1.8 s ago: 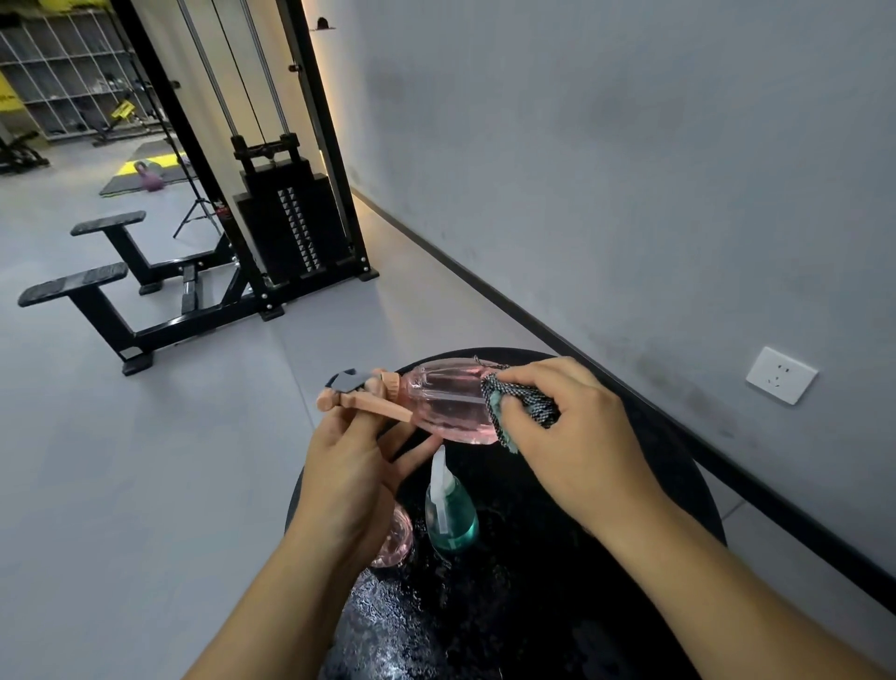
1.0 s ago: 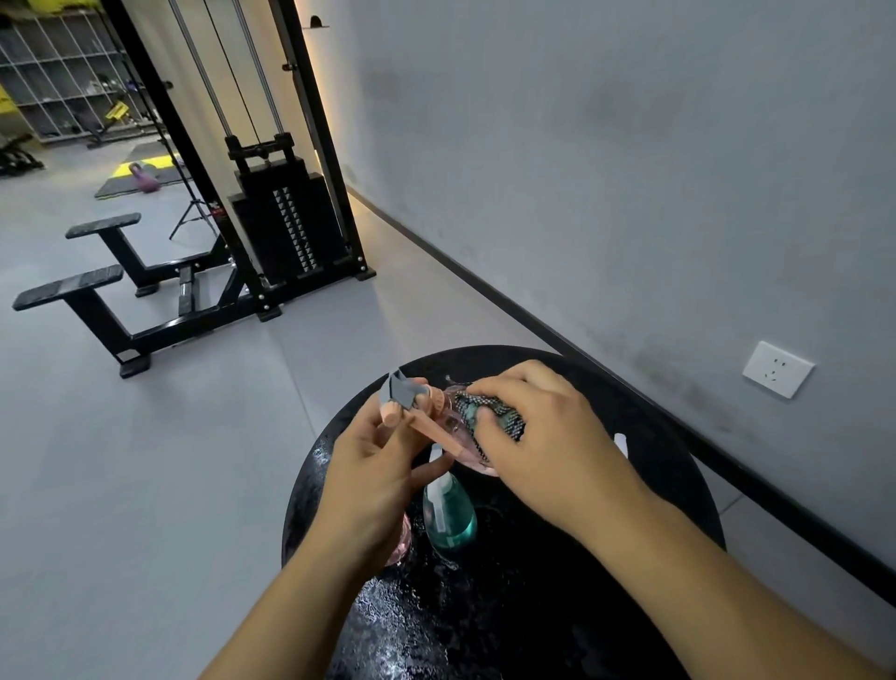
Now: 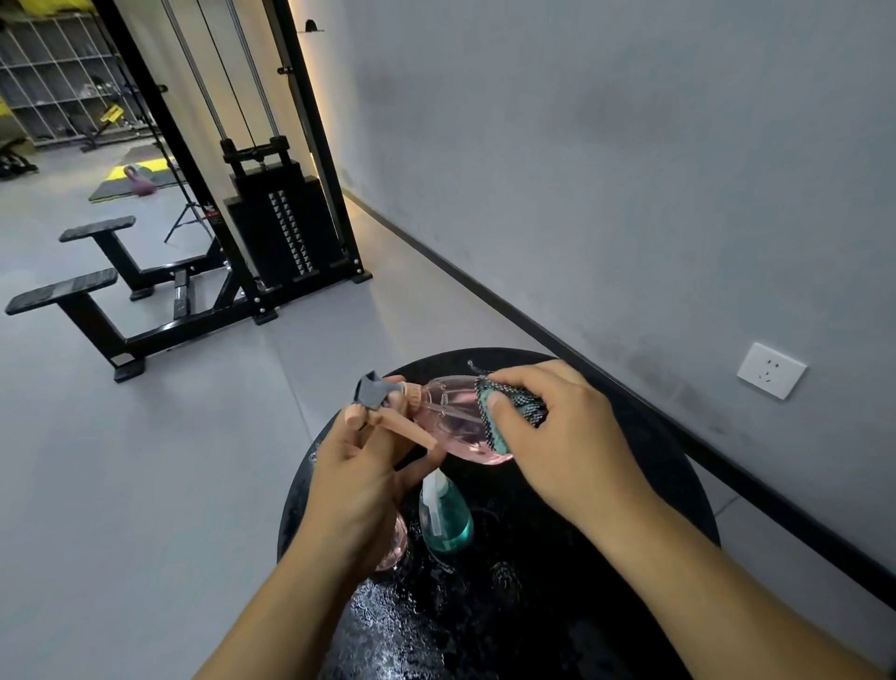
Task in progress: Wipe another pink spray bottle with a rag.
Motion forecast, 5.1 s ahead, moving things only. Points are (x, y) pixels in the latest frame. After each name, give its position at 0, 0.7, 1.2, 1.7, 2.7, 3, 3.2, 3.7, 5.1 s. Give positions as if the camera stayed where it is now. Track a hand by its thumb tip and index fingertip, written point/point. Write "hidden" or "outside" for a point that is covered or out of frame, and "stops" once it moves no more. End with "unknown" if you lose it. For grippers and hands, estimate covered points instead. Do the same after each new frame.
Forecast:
pink spray bottle with grey head: (440, 411) (433, 405) (438, 406) (431, 406) (427, 399) (424, 398) (434, 393) (440, 414) (434, 405)
green and black-white rag: (511, 411) (503, 412) (513, 411) (500, 414) (507, 409) (505, 408) (512, 405) (478, 414) (496, 421)
left hand: (400, 401)/(411, 399) (383, 388)/(390, 395) (385, 388)/(391, 391) (376, 391)/(403, 389) (375, 378)/(400, 385) (363, 374)/(403, 377) (370, 378)/(406, 378) (401, 393)/(426, 396) (379, 383)/(403, 395)
right hand: (499, 390)/(490, 373) (494, 400)/(483, 378) (505, 391)/(491, 373) (491, 399)/(477, 376) (495, 397)/(484, 374) (495, 396)/(488, 374) (502, 391)/(496, 369) (471, 414)/(460, 390) (479, 416)/(473, 393)

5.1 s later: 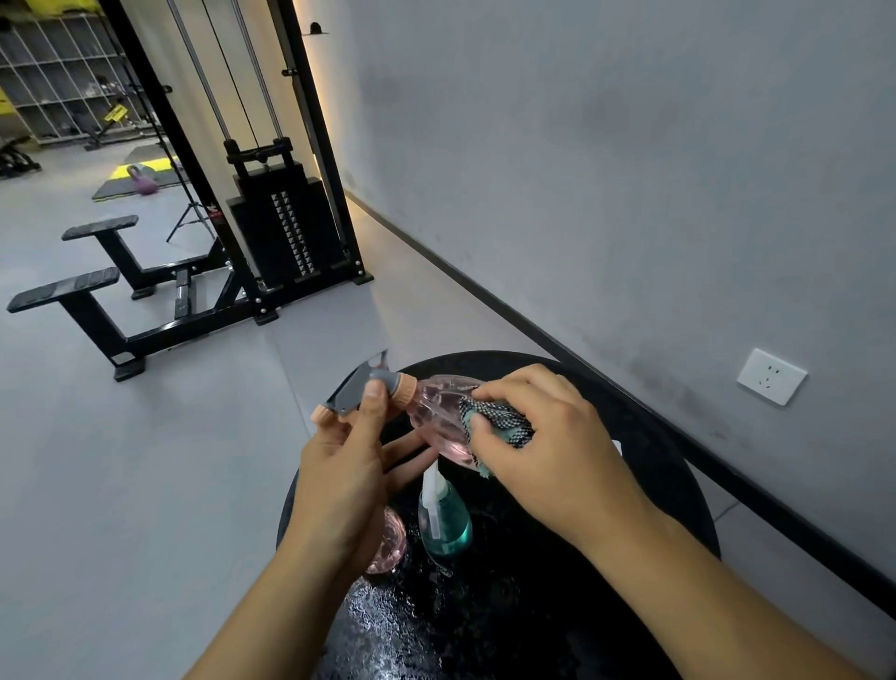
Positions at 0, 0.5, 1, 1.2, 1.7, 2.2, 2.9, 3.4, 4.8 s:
pink spray bottle with grey head: (435, 408) (424, 399) (425, 404) (437, 416) (443, 418) (421, 403) (446, 436) (451, 429) (397, 426)
green and black-white rag: (497, 425) (502, 422) (506, 434) (496, 439) (504, 435) (512, 433) (484, 435) (503, 433) (480, 451)
left hand: (380, 386)/(404, 398) (360, 380)/(390, 384) (357, 383)/(389, 384) (374, 391)/(403, 401) (379, 395)/(410, 403) (349, 387)/(380, 383) (407, 409)/(427, 404) (393, 409)/(418, 398) (370, 393)/(360, 401)
right hand: (479, 420)/(474, 397) (487, 413)/(480, 389) (496, 422)/(486, 399) (482, 429)/(472, 405) (494, 416)/(483, 396) (497, 419)/(489, 395) (473, 424)/(460, 405) (493, 415)/(480, 399) (466, 436)/(456, 413)

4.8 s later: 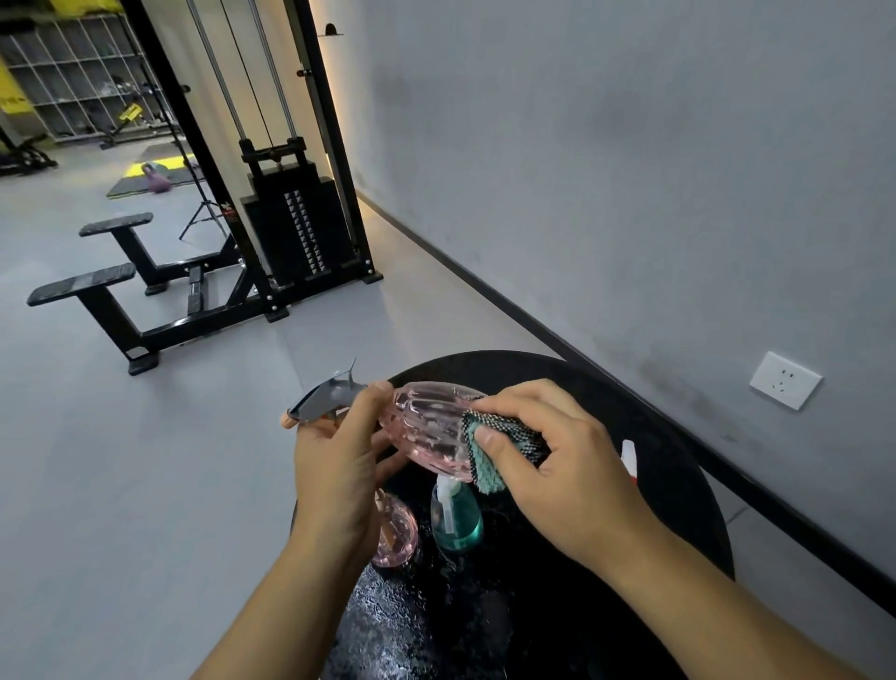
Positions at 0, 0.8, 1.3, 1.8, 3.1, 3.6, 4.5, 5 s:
pink spray bottle with grey head: (417, 419) (439, 402) (444, 415) (439, 426) (441, 421) (441, 417) (446, 416) (429, 401)
green and black-white rag: (500, 444) (523, 425) (502, 412) (460, 411) (480, 423) (484, 423) (502, 437) (513, 429)
left hand: (392, 387)/(382, 394) (391, 371)/(412, 384) (414, 386)/(416, 388) (420, 395)/(420, 395) (407, 395)/(409, 397) (401, 392)/(405, 397) (404, 390)/(396, 386) (372, 368)/(374, 364)
right hand: (486, 429)/(476, 407) (510, 412)/(503, 383) (490, 414)/(489, 388) (467, 444)/(452, 405) (484, 442)/(471, 411) (487, 445)/(470, 416) (493, 436)/(480, 408) (505, 416)/(500, 392)

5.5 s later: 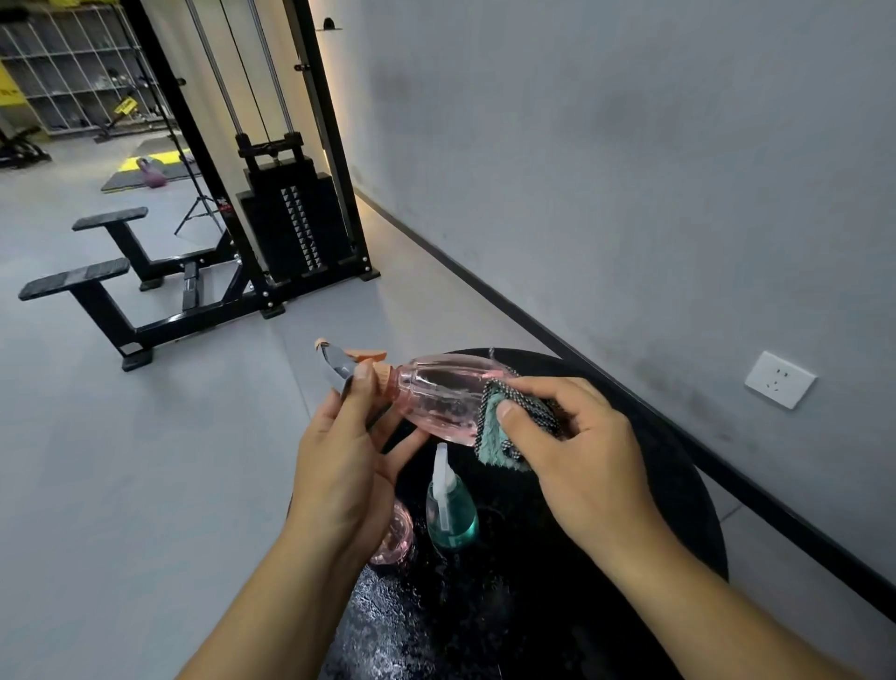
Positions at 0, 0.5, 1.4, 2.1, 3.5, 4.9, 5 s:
pink spray bottle with grey head: (431, 394) (448, 409) (455, 414) (450, 415) (436, 405) (400, 415) (405, 420)
green and black-white rag: (512, 425) (527, 407) (512, 422) (504, 423) (516, 423) (525, 421) (528, 420)
left hand: (371, 368)/(392, 367) (392, 387)/(411, 385) (409, 392)/(424, 392) (403, 392)/(421, 389) (374, 372)/(395, 374) (366, 376)/(415, 390) (365, 375)/(422, 395)
right hand: (506, 408)/(506, 383) (516, 405)/(517, 368) (502, 428)/(494, 402) (493, 422)/(486, 394) (497, 417)/(501, 385) (506, 401)/(519, 374) (509, 398)/(524, 370)

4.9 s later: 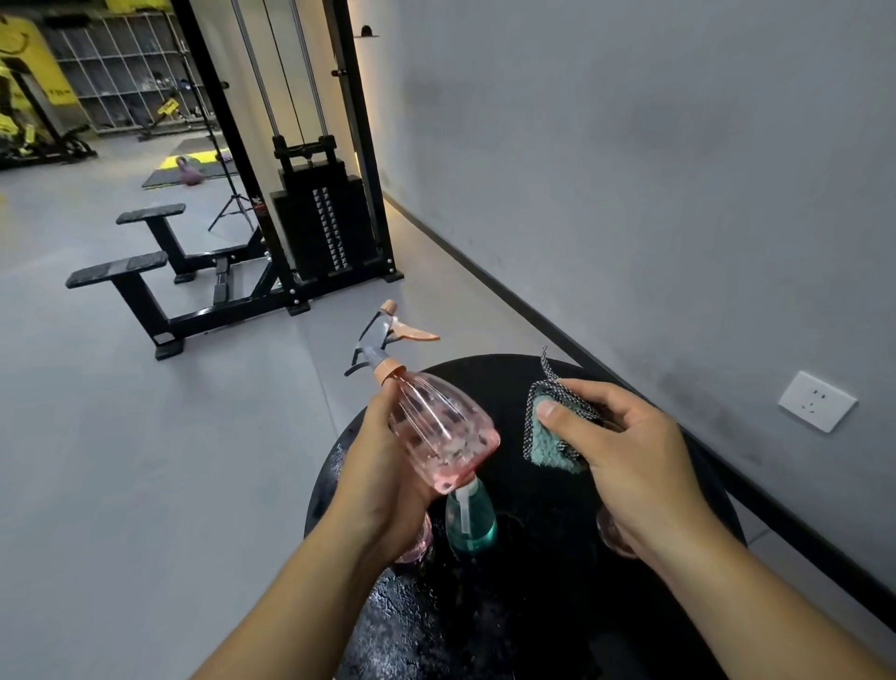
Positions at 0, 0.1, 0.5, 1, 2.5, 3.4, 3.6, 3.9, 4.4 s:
pink spray bottle with grey head: (430, 415) (434, 420) (451, 416) (498, 439) (527, 472) (518, 467) (521, 476) (521, 464) (507, 447)
green and black-white rag: (556, 428) (559, 426) (572, 417) (598, 394) (561, 378) (557, 372) (538, 381) (572, 372) (569, 403)
left hand: (400, 375)/(445, 391) (398, 374)/(451, 396) (486, 453)/(461, 392) (504, 487)/(493, 424) (534, 521)/(527, 434) (528, 514)/(514, 428) (527, 516)/(522, 434) (520, 502)/(514, 427) (505, 485)/(504, 418)
right hand: (538, 407)/(551, 380) (541, 403)/(557, 376) (557, 396)/(570, 374) (587, 372)/(622, 358) (570, 394)/(559, 359) (581, 399)/(561, 362) (559, 412)/(538, 378) (592, 395)/(574, 361) (587, 406)/(567, 376)

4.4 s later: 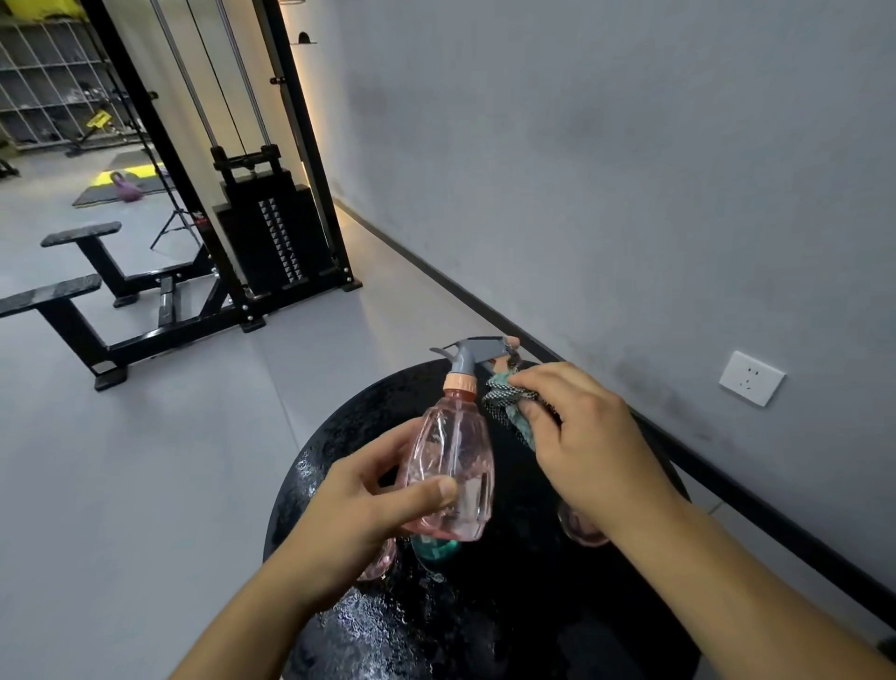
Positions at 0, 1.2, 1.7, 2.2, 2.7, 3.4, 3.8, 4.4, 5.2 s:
pink spray bottle with grey head: (451, 453) (421, 444) (380, 437) (415, 455) (417, 458) (414, 461) (407, 446) (382, 412) (388, 404)
green and black-white rag: (511, 402) (521, 399) (528, 395) (475, 407) (472, 408) (499, 391) (545, 382) (528, 389) (529, 390)
left hand: (450, 493)/(447, 424) (447, 499)/(410, 422) (405, 484)/(379, 407) (416, 511)/(420, 425) (416, 513)/(421, 429) (418, 515)/(417, 434) (419, 503)/(402, 419) (385, 443)/(388, 382) (359, 418)/(395, 402)
right hand: (529, 404)/(508, 376) (536, 393)/(519, 368) (539, 382)/(525, 356) (506, 415)/(480, 385) (500, 417)/(475, 387) (527, 396)/(505, 367) (562, 374)/(547, 348) (543, 385)/(527, 360) (546, 385)/(529, 360)

